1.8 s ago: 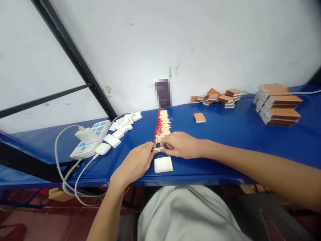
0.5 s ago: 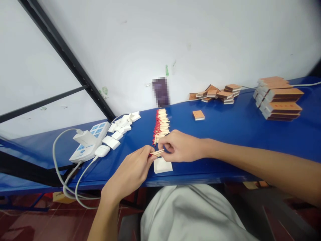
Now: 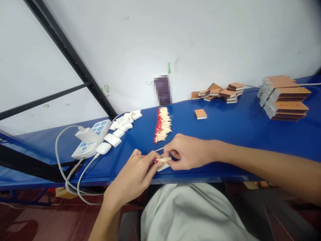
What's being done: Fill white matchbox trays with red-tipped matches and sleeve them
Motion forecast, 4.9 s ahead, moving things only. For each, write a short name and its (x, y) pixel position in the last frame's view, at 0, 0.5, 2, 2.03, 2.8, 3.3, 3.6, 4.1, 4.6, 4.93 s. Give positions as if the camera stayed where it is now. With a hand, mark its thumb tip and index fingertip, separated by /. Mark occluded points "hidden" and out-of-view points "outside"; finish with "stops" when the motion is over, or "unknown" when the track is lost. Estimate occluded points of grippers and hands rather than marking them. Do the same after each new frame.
single red-tipped match: hidden hidden hidden hidden (167, 167) (163, 194) (163, 194) (167, 208) hidden hidden
left hand: (160, 162)/(159, 168) (166, 170)/(162, 164) (161, 162)/(160, 162) (161, 162)/(161, 162) (159, 158)/(162, 162) (159, 159)/(160, 162) (154, 171)/(158, 174) (163, 207)/(169, 208) (162, 190)/(168, 191) (164, 163)/(165, 152)
right hand: (170, 165)/(172, 165) (171, 163)/(172, 163) (169, 160)/(168, 164) (169, 160)/(167, 164) (168, 152)/(172, 156) (168, 155)/(171, 158) (167, 154)/(171, 158) (165, 146)/(162, 151) (166, 147)/(165, 150) (168, 143)/(169, 143)

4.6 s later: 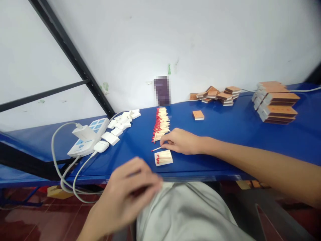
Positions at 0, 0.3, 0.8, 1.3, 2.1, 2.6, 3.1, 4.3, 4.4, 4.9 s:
white matchbox tray: (164, 158) (163, 158) (159, 152) (161, 154) (163, 157) stops
small bunch of red-tipped matches: (163, 159) (163, 159) (158, 154) (161, 155) (162, 157) stops
single red-tipped match: (157, 149) (159, 142) (157, 145) hidden hidden hidden hidden hidden hidden hidden
left hand: (160, 187)/(166, 189) (162, 162)/(163, 151) (157, 157)/(151, 156) (160, 160)/(159, 153) (157, 140)/(154, 142) (155, 144)/(156, 146) (151, 147)/(150, 146) (151, 147)/(153, 146) stops
right hand: (164, 146)/(163, 149) (166, 142)/(167, 143) (166, 144)/(167, 146) (165, 140)/(165, 143) (162, 139)/(162, 141) (164, 139)/(164, 141) (163, 142)/(164, 144) (167, 144)/(162, 148) (168, 143)/(160, 146) (167, 141)/(158, 143)

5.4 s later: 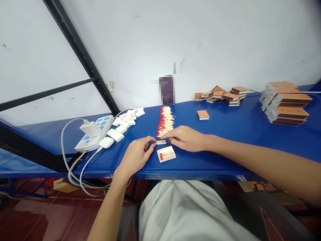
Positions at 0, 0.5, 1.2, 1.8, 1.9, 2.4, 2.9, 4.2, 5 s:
left hand: (154, 144)/(157, 143) (155, 144)/(157, 144) (154, 144)/(157, 141) (151, 145)/(158, 139) (151, 145)/(157, 139) (151, 144)/(157, 140) (152, 144)/(158, 141) (152, 144)/(158, 140) (154, 143)/(157, 135)

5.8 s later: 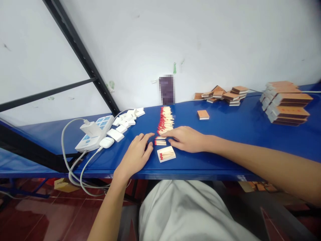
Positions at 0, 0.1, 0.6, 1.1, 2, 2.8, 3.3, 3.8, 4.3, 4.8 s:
left hand: (152, 142)/(156, 135) (152, 142)/(155, 136) (152, 142)/(156, 139) (152, 142)/(156, 140) (151, 144)/(155, 144) (151, 144)/(155, 144) (151, 144)/(154, 144) (151, 144)/(155, 144) (155, 144)/(157, 137) (156, 144)/(159, 142)
right hand: (169, 140)/(160, 137) (169, 140)/(160, 136) (169, 141)/(161, 138) (170, 141)/(161, 138) (170, 142)/(159, 144) (169, 142)/(159, 143) (168, 142)/(159, 141) (168, 142)/(160, 140) (167, 142)/(162, 143) (167, 142)/(163, 146)

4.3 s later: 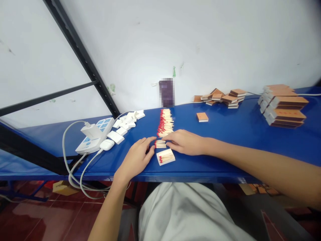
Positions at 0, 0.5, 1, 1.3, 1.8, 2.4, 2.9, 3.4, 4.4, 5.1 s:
small bunch of red-tipped matches: (160, 144) (160, 145) (160, 145) (160, 145) (162, 143) (163, 142) (163, 142) (162, 140) (164, 159) (164, 158)
left hand: (154, 146)/(157, 139) (156, 146)/(159, 145) (156, 146)/(157, 148) (157, 145)/(158, 148) (157, 142)/(157, 145) (162, 142)/(161, 145) (160, 142)/(159, 145) (158, 141)/(158, 144) (164, 165)/(164, 158) (163, 162)/(164, 158)
right hand: (167, 145)/(162, 145) (166, 145)/(163, 148) (167, 146)/(162, 147) (166, 145)/(162, 147) (167, 145)/(166, 147) (167, 142)/(168, 142) (167, 143)/(169, 145) (166, 141)/(167, 141) (173, 158)/(173, 160) (172, 158)/(176, 161)

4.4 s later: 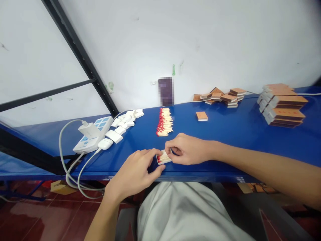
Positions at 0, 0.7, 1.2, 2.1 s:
right hand: (172, 158)/(172, 159) (171, 158)/(176, 161) (172, 158)/(176, 161) (169, 150)/(164, 153)

